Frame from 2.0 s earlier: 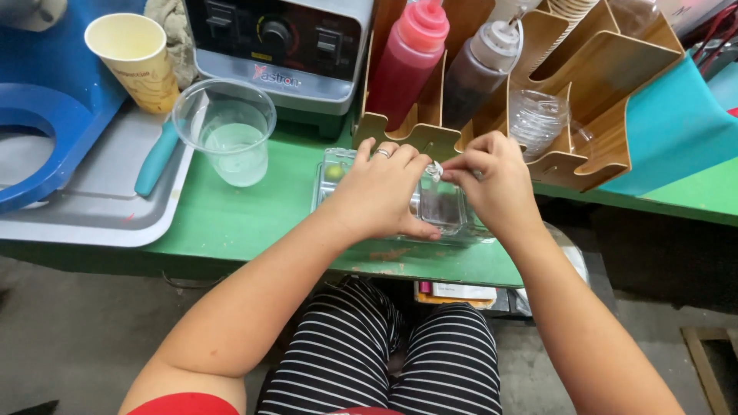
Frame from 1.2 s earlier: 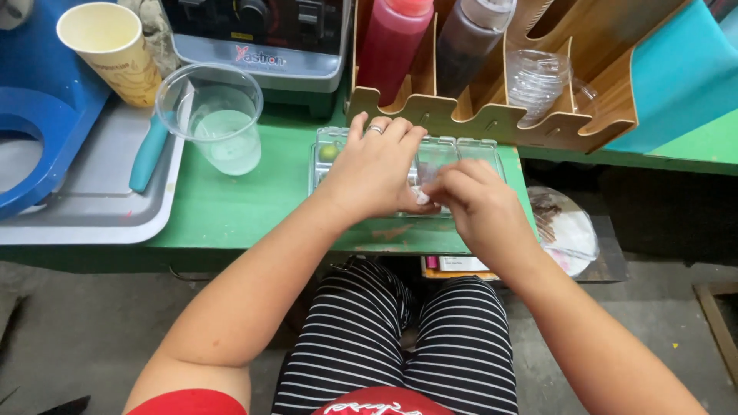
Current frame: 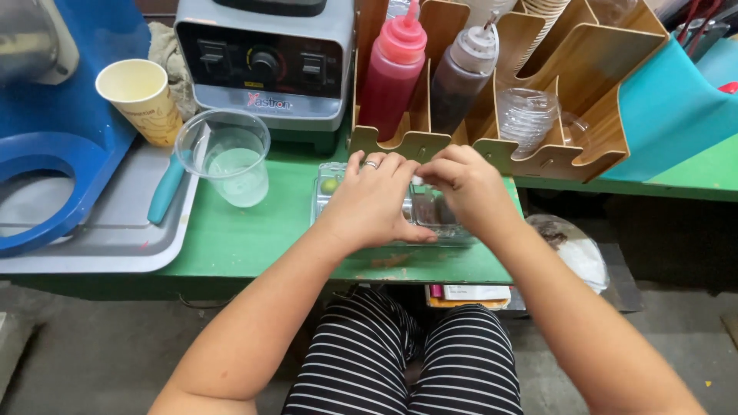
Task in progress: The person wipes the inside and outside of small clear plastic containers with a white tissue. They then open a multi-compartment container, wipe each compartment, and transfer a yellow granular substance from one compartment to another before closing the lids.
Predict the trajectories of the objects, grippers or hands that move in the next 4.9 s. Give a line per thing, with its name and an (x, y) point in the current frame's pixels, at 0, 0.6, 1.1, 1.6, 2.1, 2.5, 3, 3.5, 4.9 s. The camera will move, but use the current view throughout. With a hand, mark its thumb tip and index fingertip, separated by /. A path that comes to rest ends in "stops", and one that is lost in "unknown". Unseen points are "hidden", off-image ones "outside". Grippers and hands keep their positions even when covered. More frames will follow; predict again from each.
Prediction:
crumpled white tissue: (416, 180) (426, 220) (427, 220) (501, 233) (462, 181) (459, 176) (481, 319) (573, 292) (559, 241)
small clear lidded container with brown syrup: (431, 205) (431, 205) (431, 205) (431, 205) (431, 205) (431, 205) (440, 209) (518, 185) (534, 244)
left hand: (430, 239)/(415, 169) (430, 239)/(417, 168) (435, 242)/(422, 168) (435, 244)/(418, 167) (437, 239)/(418, 166) (436, 237)/(418, 165) (440, 247)/(448, 153) (507, 246)/(531, 109) (415, 245)/(442, 170)
right hand: (425, 178)/(424, 176) (439, 214)/(432, 213) (444, 208)/(436, 215) (512, 234)/(509, 229) (471, 178)/(469, 180) (464, 169)/(466, 172) (490, 311)/(480, 311) (578, 276)/(578, 275) (535, 262)/(555, 225)

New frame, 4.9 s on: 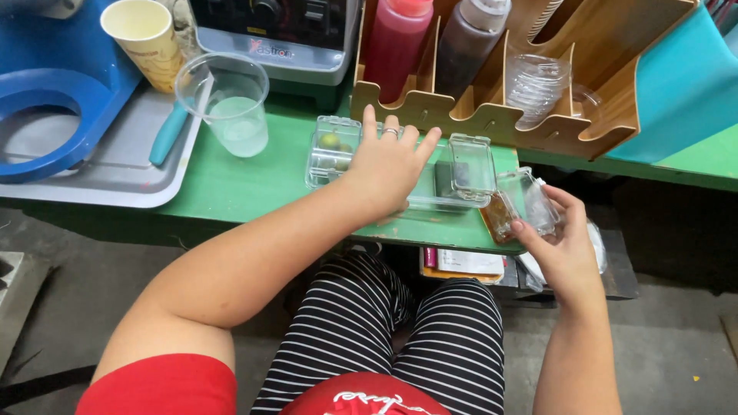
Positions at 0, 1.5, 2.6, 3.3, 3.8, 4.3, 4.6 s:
crumpled white tissue: (544, 205) (501, 254) (554, 233) (508, 162) (520, 189) (550, 232) (544, 215)
small clear lidded container with brown syrup: (519, 206) (502, 191) (502, 191) (509, 187) (503, 190) (500, 203) (520, 204)
left hand: (404, 204)/(437, 129) (492, 273)/(486, 240) (500, 230)/(500, 183) (509, 228)/(493, 152) (503, 227)/(490, 153) (458, 215)/(523, 168) (526, 229)/(509, 174)
right hand: (518, 225)/(544, 190) (507, 261)/(509, 262) (539, 236)/(560, 229) (513, 158)/(509, 165) (535, 192)/(512, 191) (558, 234)/(568, 218) (540, 226)/(546, 209)

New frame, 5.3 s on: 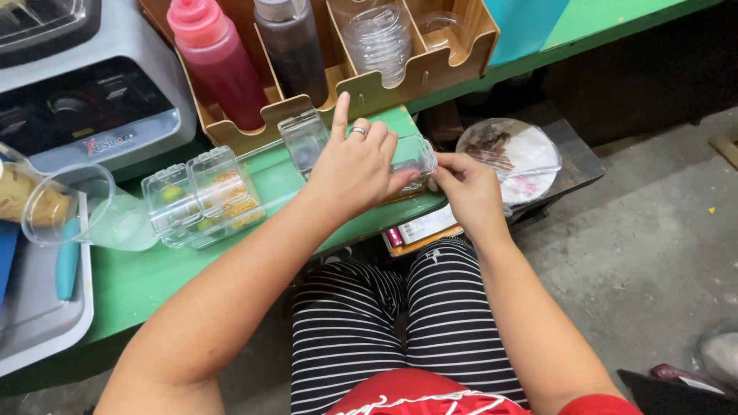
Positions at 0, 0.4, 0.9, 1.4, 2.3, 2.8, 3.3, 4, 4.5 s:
small clear lidded container with brown syrup: (409, 165) (409, 155) (407, 154) (404, 154) (442, 108) (443, 111) (444, 134) (445, 163) (447, 167)
left hand: (419, 175)/(384, 135) (426, 164)/(387, 124) (420, 158)/(380, 127) (422, 163)/(376, 125) (457, 124)/(454, 39) (454, 142)/(459, 60) (452, 161)/(457, 84) (451, 198)/(461, 124) (446, 204)/(462, 140)
right hand: (429, 170)/(427, 157) (405, 193)/(416, 188) (402, 196)/(409, 190) (395, 222)/(403, 218) (454, 139)/(460, 126) (413, 157)/(418, 146) (407, 173)/(412, 157) (438, 177)/(445, 170) (442, 170)/(441, 147)

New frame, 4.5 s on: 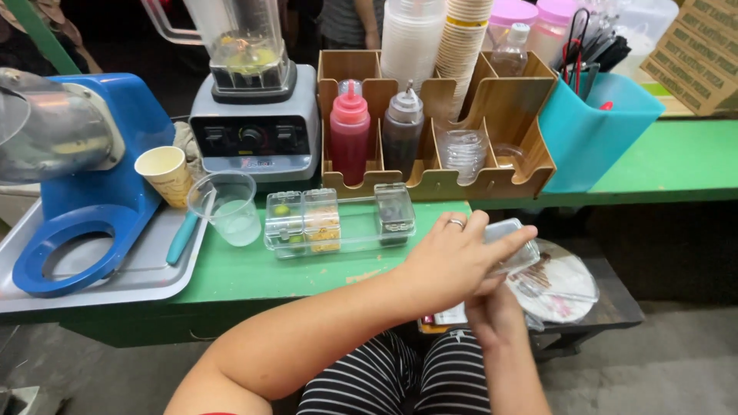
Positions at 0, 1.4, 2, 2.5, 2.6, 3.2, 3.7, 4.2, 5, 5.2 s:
crumpled white tissue: hidden hidden hidden hidden hidden (470, 254) (444, 270) (458, 249) (439, 248) hidden
small clear lidded container with brown syrup: (507, 250) (506, 240) (536, 250) (491, 228) (475, 230) (437, 268) (421, 260) (422, 269) (409, 249) (433, 274)
left hand: (503, 275)/(528, 229) (499, 262)/(521, 218) (526, 286)/(539, 185) (528, 277)/(478, 198) (508, 275)/(464, 207) (426, 272)/(432, 228) (404, 260)/(416, 224) (421, 282)/(425, 240) (420, 277)/(404, 226) (444, 315)/(439, 248)
right hand: (499, 255)/(501, 238) (475, 277)/(469, 275) (528, 287)/(526, 239) (500, 281)/(538, 258) (492, 286)/(522, 262) (466, 261)/(477, 251) (448, 285)/(449, 274) (469, 257)/(464, 249) (441, 286)/(441, 230) (487, 266)/(440, 231)

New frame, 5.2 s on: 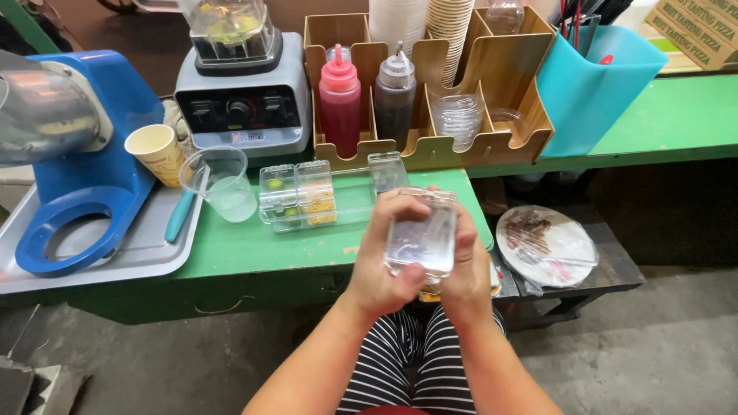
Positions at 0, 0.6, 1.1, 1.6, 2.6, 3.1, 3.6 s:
crumpled white tissue: hidden hidden hidden hidden (417, 234) (415, 218) (421, 231)
small clear lidded container with brown syrup: (420, 236) (442, 255) (465, 269) (484, 276) (384, 233) stops
left hand: (430, 275)/(426, 211) (450, 302)/(448, 227) (484, 315)/(465, 242) (509, 351)/(484, 251) (383, 250)/(382, 198) (386, 248)/(389, 209) (369, 229)/(382, 195)
right hand: (475, 225)/(429, 195) (510, 224)/(444, 198) (523, 231)/(484, 229) (533, 217)/(499, 235) (434, 265)/(424, 216) (420, 277)/(424, 218) (423, 272)/(427, 232)

